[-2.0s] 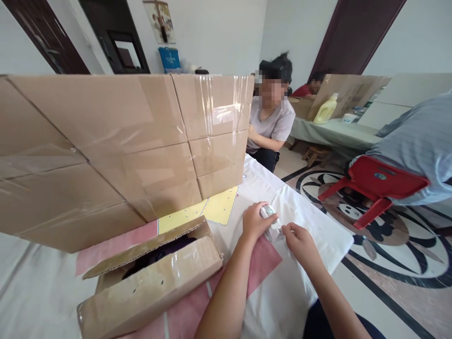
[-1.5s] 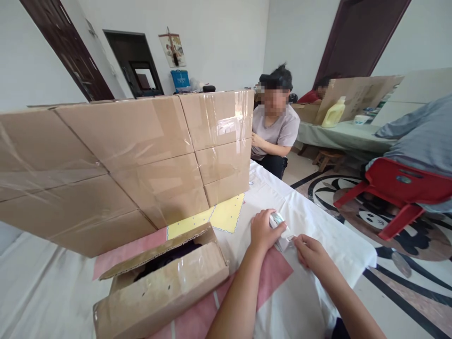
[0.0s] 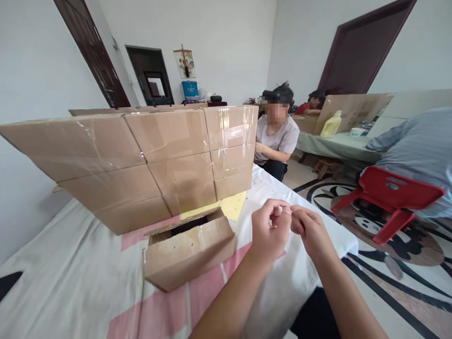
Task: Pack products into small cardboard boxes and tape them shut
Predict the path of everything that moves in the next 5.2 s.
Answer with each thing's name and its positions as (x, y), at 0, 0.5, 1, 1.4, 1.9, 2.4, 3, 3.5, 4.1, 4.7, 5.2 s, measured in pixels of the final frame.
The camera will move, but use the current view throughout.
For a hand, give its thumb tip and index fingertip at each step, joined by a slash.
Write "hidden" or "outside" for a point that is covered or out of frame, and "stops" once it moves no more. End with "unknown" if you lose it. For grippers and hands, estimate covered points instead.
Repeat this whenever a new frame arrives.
small cardboard box with dark contents: (189, 249) (189, 249) (189, 249) (189, 249) (189, 249) (189, 249) (189, 249) (189, 249) (193, 239) (188, 238) (182, 240)
piece of clear tape: (288, 211) (227, 248) (188, 242) (186, 237) (199, 232) (200, 232) (206, 231) (216, 221) (206, 223) stops
left hand: (284, 211)/(287, 213) (225, 256)/(227, 246) (193, 246)/(188, 239) (187, 240)/(183, 244) (204, 241)/(203, 232) (202, 239)/(204, 253) (207, 241)/(207, 256) (211, 244)/(213, 229) (208, 245)/(206, 228) (207, 242)/(205, 228) (196, 247)/(204, 229)
right hand: (291, 211)/(284, 212) (243, 265)/(229, 249) (206, 244)/(194, 238) (199, 234)/(189, 229) (212, 228)/(199, 225) (202, 230)/(198, 230) (210, 226)/(207, 218) (217, 217)/(222, 206) (209, 222)/(206, 215) (205, 220)/(205, 215) (206, 220)/(205, 217)

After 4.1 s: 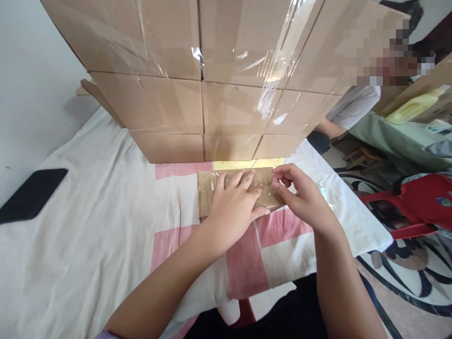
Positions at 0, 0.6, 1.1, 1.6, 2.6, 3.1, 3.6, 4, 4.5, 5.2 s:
small cardboard box with dark contents: (240, 193) (237, 191) (234, 191) (230, 197) (287, 209) (391, 167) (307, 141) (182, 137) hidden hidden
cardboard box with red snack packet: hidden hidden hidden hidden hidden hidden (66, 88) (93, 93) (103, 96) (108, 90)
piece of clear tape: (273, 185) (265, 182) (264, 183) (264, 183) hidden hidden hidden hidden hidden hidden
left hand: (267, 206)/(261, 188) (267, 203)/(261, 188) (252, 204)/(263, 188) (260, 207)/(265, 191) (277, 212)/(283, 208) (235, 226)/(238, 235) (144, 185)/(144, 192) (127, 119)/(93, 112) (113, 117)/(116, 114) (122, 113)/(114, 104)
right hand: (277, 184)/(274, 175) (269, 180)/(267, 173) (266, 180)/(266, 177) (267, 180)/(272, 181) (289, 224)/(312, 179) (371, 190)/(423, 186) (303, 142)/(316, 140) (113, 154)/(102, 143) (134, 122)/(149, 112) (140, 103)/(138, 100)

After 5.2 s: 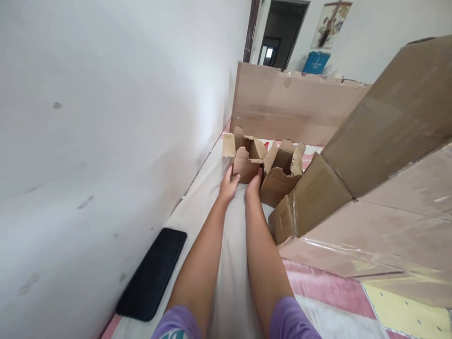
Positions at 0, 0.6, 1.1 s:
cardboard box with red snack packet: (246, 158) (235, 159) (237, 159)
left hand: (239, 175)/(233, 163) (230, 174)/(223, 164) (228, 173)/(221, 163)
right hand: (259, 169)/(252, 162) (255, 161)/(250, 159) (251, 161)/(251, 161)

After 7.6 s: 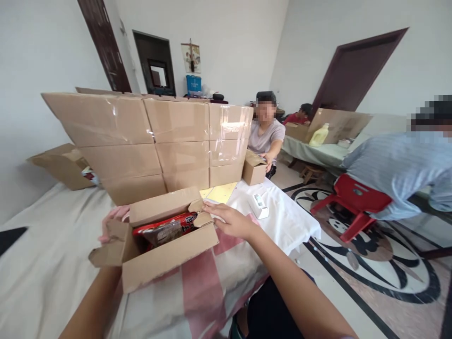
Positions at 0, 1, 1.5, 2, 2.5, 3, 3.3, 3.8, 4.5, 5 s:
left hand: (108, 229)/(130, 208) (134, 224)/(140, 212) (131, 226)/(138, 223) (138, 231)/(140, 236) (135, 229)/(144, 231) (135, 229)/(144, 231) (136, 229)/(143, 231) (211, 248)/(209, 248) (266, 220)/(262, 197) (266, 218)/(263, 200)
right hand: (215, 220)/(202, 208) (217, 231)/(208, 204) (203, 220)/(211, 198) (203, 220)/(202, 204) (268, 191)/(264, 194) (262, 199)/(263, 202) (261, 199)/(262, 203) (263, 199)/(265, 201) (262, 203)/(264, 203) (267, 207)/(270, 210)

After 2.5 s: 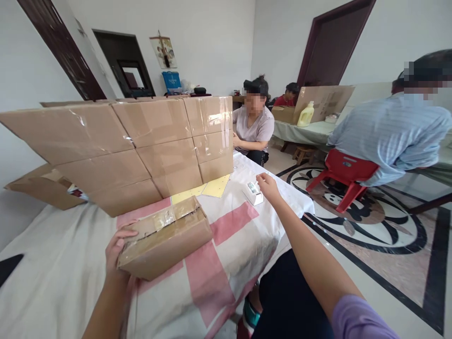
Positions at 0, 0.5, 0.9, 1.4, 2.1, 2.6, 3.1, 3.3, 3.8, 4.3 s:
left hand: (127, 237)/(137, 237) (127, 236)/(137, 237) (127, 237)/(137, 237) (204, 240)/(202, 241) (260, 205)/(253, 184) stops
right hand: (257, 178)/(254, 181) (253, 186)/(255, 189) (252, 186)/(254, 190) (254, 185)/(256, 187) (254, 190)/(256, 190) (259, 193)/(262, 195) (266, 199)/(267, 202) (266, 193)/(262, 203) (262, 191)/(257, 191) (261, 202)/(257, 202)

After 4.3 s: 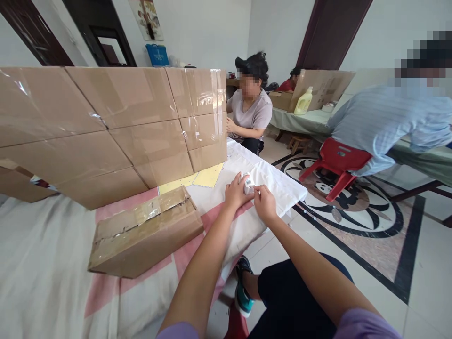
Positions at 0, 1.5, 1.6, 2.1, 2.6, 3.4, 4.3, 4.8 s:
left hand: (254, 192)/(248, 176) (250, 192)/(254, 188) (250, 191)/(254, 188) (250, 191)/(253, 191) stops

